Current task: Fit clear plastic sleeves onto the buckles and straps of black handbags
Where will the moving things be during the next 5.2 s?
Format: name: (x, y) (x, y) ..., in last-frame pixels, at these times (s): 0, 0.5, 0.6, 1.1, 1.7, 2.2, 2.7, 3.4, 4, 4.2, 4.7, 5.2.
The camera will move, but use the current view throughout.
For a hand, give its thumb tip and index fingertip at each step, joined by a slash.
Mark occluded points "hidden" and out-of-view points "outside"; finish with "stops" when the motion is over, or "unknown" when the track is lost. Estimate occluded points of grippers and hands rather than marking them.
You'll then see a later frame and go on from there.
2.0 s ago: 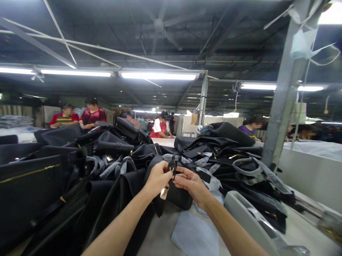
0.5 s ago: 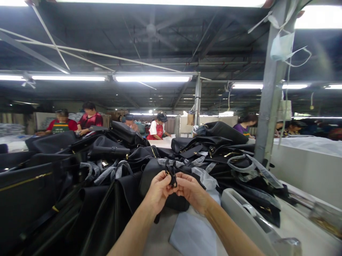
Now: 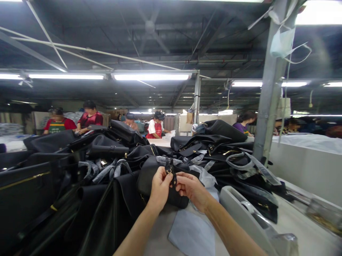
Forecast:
small black handbag with gold buckle strap: (164, 183) (165, 183) (165, 182) (164, 183) (164, 183) (165, 183) (166, 184) (166, 186) (167, 191) (166, 187) (167, 182) (170, 182)
long black strip with a wide end: hidden hidden hidden hidden hidden hidden hidden hidden (167, 207) (167, 189) (220, 193) (186, 250)
left hand: (175, 173)/(171, 177) (175, 182)/(175, 179) (176, 181)/(174, 178) (176, 179)/(173, 177) (175, 180)/(171, 175) (165, 181)/(167, 177) (163, 171)/(166, 177) (166, 171)/(164, 168) (166, 171)/(160, 172) (163, 180)/(159, 182) (167, 175)/(165, 157) (172, 162)/(174, 167)
right hand: (174, 179)/(173, 180) (173, 179)/(174, 179) (175, 179)/(174, 178) (173, 181)/(173, 180) (173, 178)/(174, 179) (177, 182)/(176, 182) (172, 188)/(173, 189) (175, 173)/(170, 160) (169, 166)/(164, 170) (173, 160)/(172, 163) (200, 166)/(195, 174) (184, 226)/(181, 231)

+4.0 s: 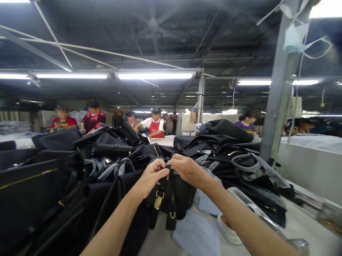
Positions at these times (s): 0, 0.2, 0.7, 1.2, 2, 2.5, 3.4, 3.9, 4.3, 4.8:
small black handbag with gold buckle strap: (172, 190) (171, 186) (171, 181) (175, 181) (174, 178) (171, 179) (172, 180) (170, 179) stops
long black strip with a wide end: (173, 206) (172, 189) (228, 194) (191, 250) stops
translucent plastic sleeve: hidden hidden hidden hidden hidden hidden (201, 235) (204, 226) (201, 208) (208, 187)
stack of pale blue plastic sleeves: (196, 235) (196, 235) (196, 235) (196, 235) (196, 235) (196, 235) (196, 235) (198, 230) (194, 224) (186, 229)
left hand: (171, 170)/(165, 171) (168, 179)/(164, 181) (172, 174)/(169, 156) (177, 161)/(178, 166) (174, 173)/(173, 174) (174, 169)/(172, 173) (173, 172)/(175, 175) (175, 173)/(173, 177) (173, 173)/(171, 178) (172, 175)/(171, 177)
right hand: (174, 165)/(169, 170) (178, 159)/(177, 162) (206, 166)/(201, 174) (188, 226)/(186, 231) (233, 231)/(233, 229) (205, 253)/(202, 253) (206, 234)/(205, 238) (206, 211)/(212, 217) (210, 199)/(209, 205) (210, 200)/(208, 204)

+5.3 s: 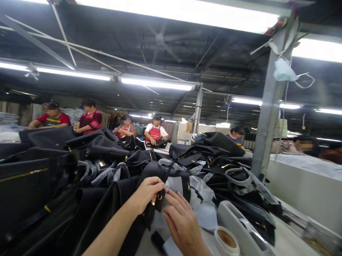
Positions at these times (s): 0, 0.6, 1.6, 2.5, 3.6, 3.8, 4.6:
translucent plastic sleeve: (178, 190) (171, 207) (169, 186) (166, 187) (171, 187) (169, 193) (170, 189)
left hand: (170, 185)/(164, 190) (167, 181)/(161, 186) (164, 180)/(159, 156) (169, 182)/(167, 183) (173, 177)/(172, 178) (172, 181)/(170, 181) (174, 179)/(169, 182)
right hand: (169, 213)/(164, 212) (171, 194)/(172, 192) (168, 177)/(166, 175) (166, 177)/(169, 177) (173, 165)/(174, 178) (169, 169)/(172, 174) (171, 163)/(174, 171)

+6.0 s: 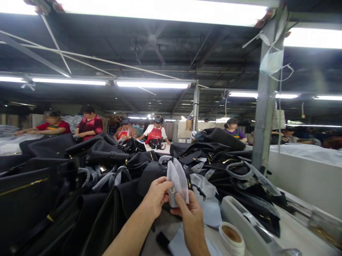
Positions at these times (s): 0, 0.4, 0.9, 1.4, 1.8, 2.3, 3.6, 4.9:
translucent plastic sleeve: (177, 183) (170, 184) (166, 182) (164, 182) (163, 180) (160, 188) (164, 196) (172, 198)
left hand: (176, 185)/(172, 185) (174, 182)/(172, 182) (172, 188)/(173, 181) (166, 189)/(167, 173) (163, 188)/(167, 178) (165, 189)/(165, 182) (169, 188)/(159, 191) (183, 185)/(180, 185)
right hand: (175, 195)/(176, 193) (174, 205)/(167, 196) (171, 204)/(163, 192) (167, 170)/(156, 166) (164, 165)/(160, 165) (166, 184)/(164, 182) (170, 187)/(173, 186) (175, 182)/(173, 183)

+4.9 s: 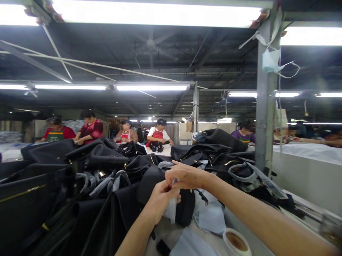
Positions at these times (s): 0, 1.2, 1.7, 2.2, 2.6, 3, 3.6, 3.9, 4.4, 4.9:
translucent plastic sleeve: (170, 203) (170, 189) (163, 202) (167, 192) (168, 190) (168, 191) (167, 211) (171, 204) (171, 204) (170, 207)
piece of clear tape: hidden hidden hidden hidden hidden hidden hidden hidden (292, 252) (272, 254)
left hand: (181, 190)/(179, 189) (167, 188)/(171, 195) (170, 186)/(169, 193) (171, 187)/(170, 197) (171, 188)/(172, 199) (170, 189)/(172, 187) (179, 188)/(174, 193) (179, 187)/(175, 192) (178, 187)/(175, 189) (174, 187)/(175, 192)
right hand: (174, 186)/(171, 187) (171, 184)/(173, 182) (172, 184)/(174, 184) (167, 181)/(168, 190) (168, 177)/(173, 190) (169, 177)/(168, 187) (174, 180)/(174, 187) (265, 211)/(269, 223) (284, 236)/(294, 248) (267, 254)/outside

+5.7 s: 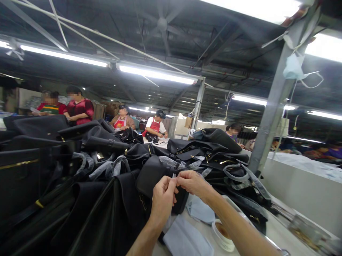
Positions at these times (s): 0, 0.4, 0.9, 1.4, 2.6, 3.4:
translucent plastic sleeve: (172, 191) (169, 203) (174, 202) (173, 201) (171, 193) (172, 200)
piece of clear tape: (175, 178) (172, 181) (173, 184) (173, 183) (171, 183) (173, 181)
left hand: (173, 180)/(176, 188) (172, 181)/(171, 181) (173, 183)/(167, 179) (177, 186)/(169, 185) (171, 187)/(167, 185) (174, 184)/(174, 181)

